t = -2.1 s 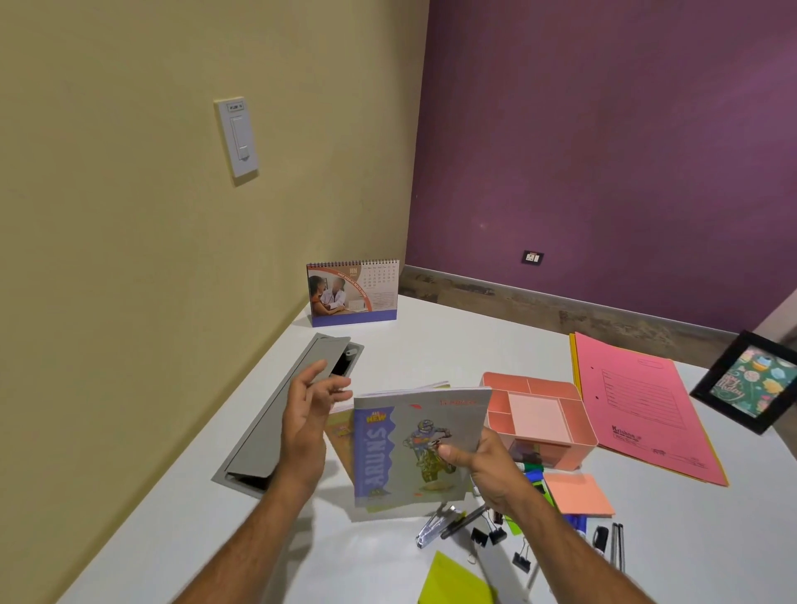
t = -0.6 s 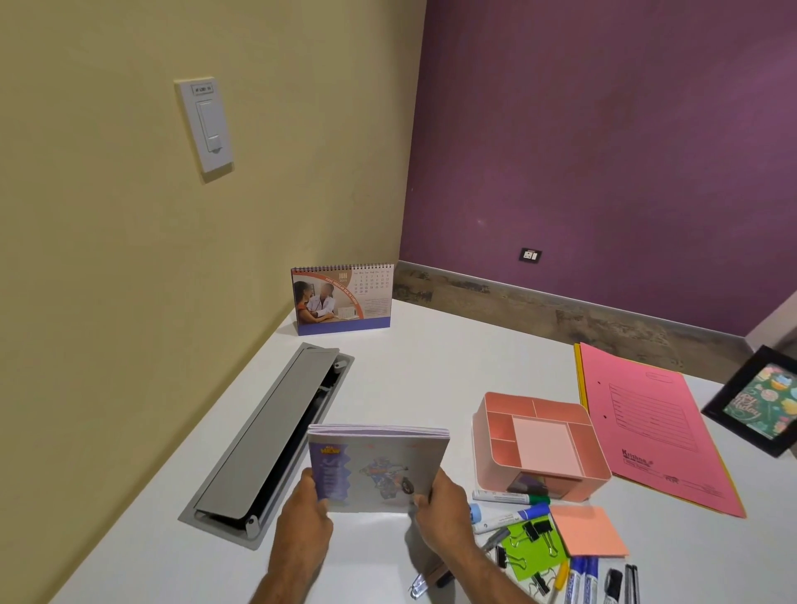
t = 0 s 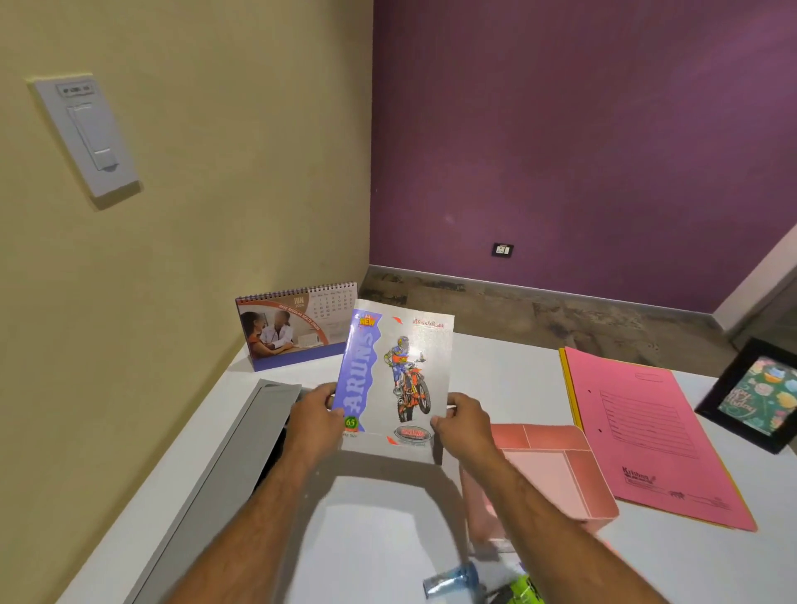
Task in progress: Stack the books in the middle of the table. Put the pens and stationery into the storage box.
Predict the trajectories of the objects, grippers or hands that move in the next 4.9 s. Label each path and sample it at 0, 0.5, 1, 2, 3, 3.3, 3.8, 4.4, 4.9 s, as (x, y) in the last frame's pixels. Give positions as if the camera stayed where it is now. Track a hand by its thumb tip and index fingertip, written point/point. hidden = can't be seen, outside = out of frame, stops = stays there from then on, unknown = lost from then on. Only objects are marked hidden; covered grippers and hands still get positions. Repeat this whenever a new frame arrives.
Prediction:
stack of notebooks with motorbike cover: (396, 380) (401, 363) (401, 372) stops
left hand: (339, 407)/(349, 393) (358, 373)/(364, 370) (366, 381)/(365, 380) (418, 383)/(394, 353) (506, 561)/(460, 489) outside/(461, 547) outside outside outside
right hand: (438, 421)/(432, 407) (436, 389)/(436, 386) (433, 389)/(440, 386) (436, 379)/(464, 346) (550, 570)/(600, 499) outside/(616, 553) outside/(629, 603) outside outside/(516, 600)

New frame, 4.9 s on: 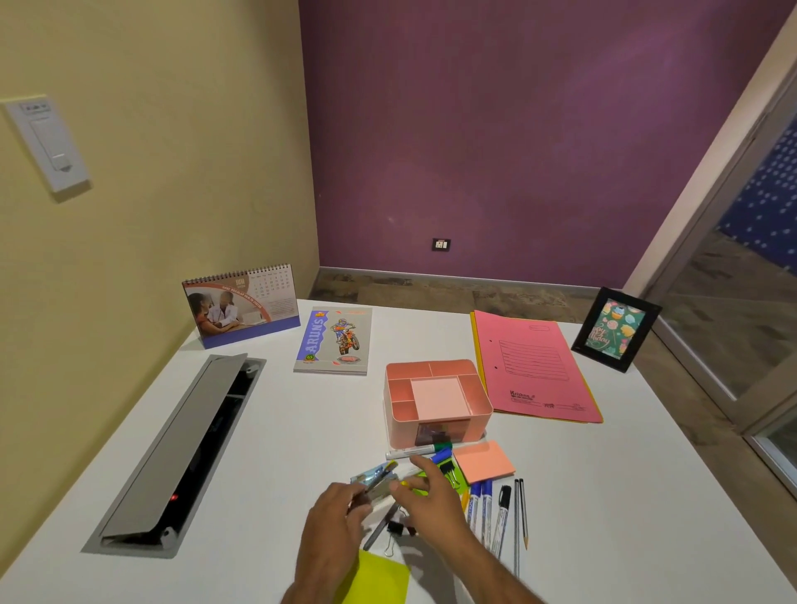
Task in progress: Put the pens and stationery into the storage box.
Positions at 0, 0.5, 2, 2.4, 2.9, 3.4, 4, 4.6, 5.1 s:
metal stapler with yellow tips: (375, 484) (416, 407) (398, 381) stops
small clear bottle with light blue cap: (369, 476) (373, 472) (393, 403) (417, 377) (407, 405) (407, 411) stops
white marker with blue cap: (426, 465) (426, 465) (426, 465) (426, 465) (426, 465) (414, 458) (433, 400) (423, 357) (423, 371)
left hand: (366, 514)/(369, 494) (365, 473)/(362, 450) (390, 421)/(388, 406) (395, 444)/(384, 436) (395, 474)/(390, 476) (384, 464)/(390, 457) (403, 434)/(407, 421) (398, 455)/(391, 441) (384, 456)/(385, 456)
right hand: (393, 486)/(404, 461) (416, 410)/(415, 386) (385, 391)/(388, 385) (408, 376)/(418, 365) (406, 403)/(399, 395) (425, 399)/(421, 392) (441, 388)/(441, 371) (424, 353)/(424, 342) (428, 375)/(423, 360)

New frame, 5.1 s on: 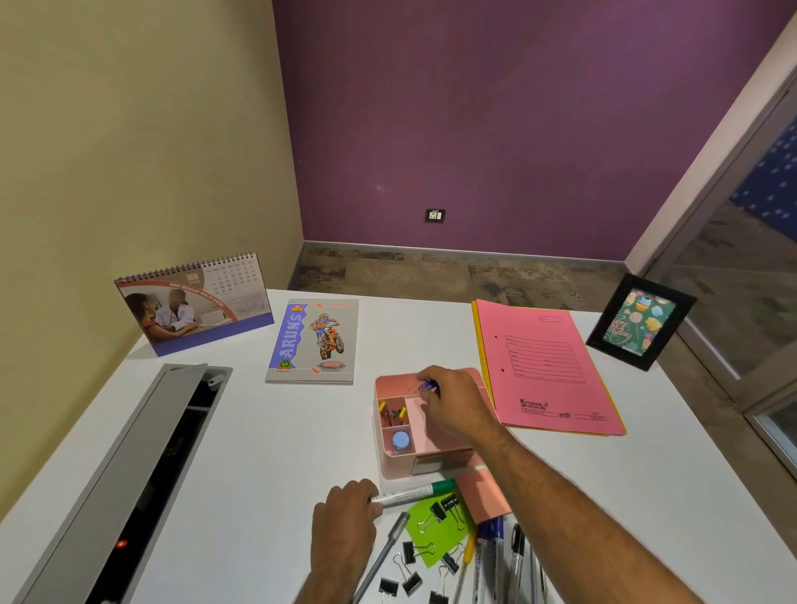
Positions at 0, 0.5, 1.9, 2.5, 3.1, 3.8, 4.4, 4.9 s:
white marker with green cap: (415, 493) (416, 419) (385, 382) (385, 388) stops
white marker with blue cap: (479, 560) (479, 560) (482, 566) (486, 545) (468, 442) (417, 365) (393, 377) (395, 385)
white marker with blue cap: (498, 560) (498, 560) (498, 560) (498, 560) (498, 560) (503, 562) (510, 536) (487, 409)
left hand: (375, 498)/(376, 497) (390, 447)/(394, 443) (387, 379)/(385, 369) (407, 382)/(404, 367) (488, 421)/(482, 402) (413, 347)/(402, 340) (391, 375)/(385, 365) (481, 427)/(488, 384)
right hand: (427, 396)/(420, 376) (443, 373)/(437, 380) (485, 535)/(501, 542) (480, 521)/(504, 535) (472, 433)/(476, 437) (496, 527)/(511, 520) (511, 491)/(513, 481) (492, 394)/(507, 387)

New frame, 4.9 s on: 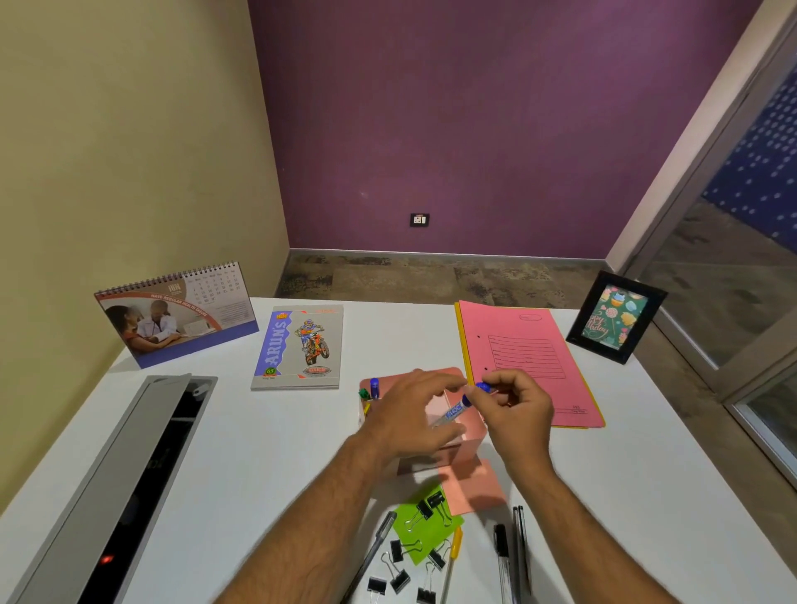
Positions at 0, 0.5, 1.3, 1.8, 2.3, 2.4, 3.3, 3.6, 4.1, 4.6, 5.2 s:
white marker with blue cap: (462, 405) (433, 385) (386, 375) (383, 377) hidden hidden hidden hidden hidden (364, 376) (364, 376)
white marker with black cap: (503, 565) (503, 565) (496, 548) (477, 418) (457, 391) (460, 381) (397, 369) (397, 371) (396, 384) (406, 385) (406, 385)
grey pencil with black end: (518, 557) (518, 557) (518, 557) (518, 557) (518, 557) (518, 557) (518, 557) (518, 557) (531, 548) (518, 426) (470, 373)
left hand: (460, 423)/(465, 381) (442, 380)/(437, 349) (381, 368)/(374, 355) (387, 371)/(380, 363) (460, 396)/(474, 358) (461, 391)/(476, 355) (403, 365)/(396, 353) (400, 375)/(398, 361) (396, 378)/(391, 372) (482, 437)/(488, 404) (465, 376)/(463, 368)
right hand: (470, 391)/(483, 383) (480, 455)/(491, 454) (486, 512)/(491, 500) (478, 404)/(494, 391) (456, 384)/(475, 376) (457, 383)/(476, 372) (516, 537)/(530, 520) (515, 537)/(528, 524) (524, 516)/(525, 507) (510, 429)/(512, 433) (503, 423)/(498, 442)

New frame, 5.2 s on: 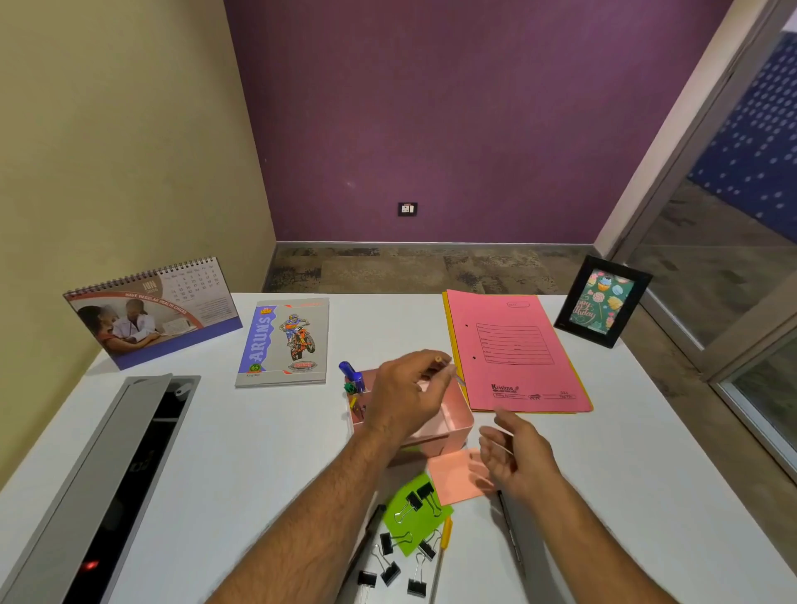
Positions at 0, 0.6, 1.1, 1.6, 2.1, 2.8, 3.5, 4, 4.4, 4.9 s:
grey pencil with black end: (442, 367) (410, 365) hidden hidden hidden hidden hidden hidden hidden hidden
dark striped pencil: (512, 534) (513, 529) (492, 481) (458, 432) (448, 378) (418, 354) hidden hidden hidden hidden
white pen with yellow cap: (441, 557) (441, 557) (441, 557) (441, 557) (441, 557) (441, 554) (468, 529) (450, 401) (435, 372) (409, 374)
left hand: (449, 367)/(448, 359) (411, 363)/(408, 362) (410, 371)/(403, 355) (465, 430)/(474, 412) (445, 384)/(443, 376) (413, 361)/(415, 356) (426, 367)/(423, 358) (458, 384)/(458, 374) (422, 353)/(424, 343) (402, 366)/(404, 373)
right hand: (490, 412)/(485, 431) (497, 522)/(517, 525) (496, 489)/(508, 505) (484, 435)/(480, 429) (477, 438)/(484, 447) (442, 526)/(472, 544) (454, 492)/(463, 493) (450, 398)/(449, 388) (418, 440)/(413, 434) (419, 570)/(405, 553)

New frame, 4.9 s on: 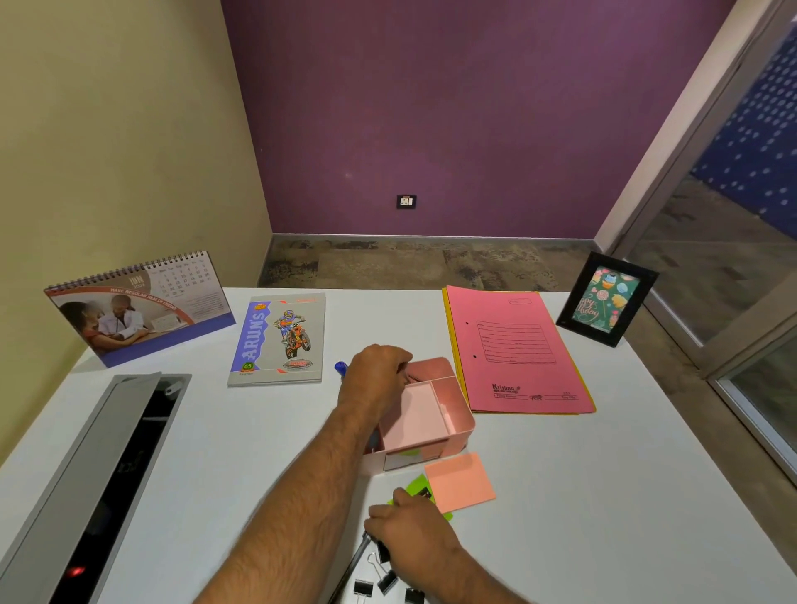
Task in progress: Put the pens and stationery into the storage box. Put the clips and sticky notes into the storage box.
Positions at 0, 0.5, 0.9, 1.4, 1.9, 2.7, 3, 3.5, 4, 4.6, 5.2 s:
dark grey pen: (356, 557) (362, 524) (412, 417) (443, 359) (417, 345) (408, 376) stops
clear plastic organizer drawer: (415, 455) (415, 455) (415, 455) (415, 455) (415, 455) (415, 455) (415, 455) (415, 455) (411, 458) (408, 467) (409, 470)
left hand: (400, 367)/(403, 374) (400, 379)/(406, 365) (425, 368)/(447, 375) (454, 363)/(452, 347) (425, 348)/(419, 334) (404, 371)/(405, 364) (405, 377)/(399, 357) (362, 399)/(343, 369) (365, 435)/(343, 422) (354, 423)/(341, 411) (338, 414)/(338, 413)
right hand: (417, 579)/(402, 561) (402, 551)/(386, 533) (446, 390)/(448, 387) (475, 363)/(477, 359) (470, 513)/(494, 496) (471, 516)/(502, 493) (469, 517)/(500, 496) (457, 478)/(468, 485) (411, 438)/(398, 455) (401, 464)/(385, 481) (404, 494)/(407, 498)

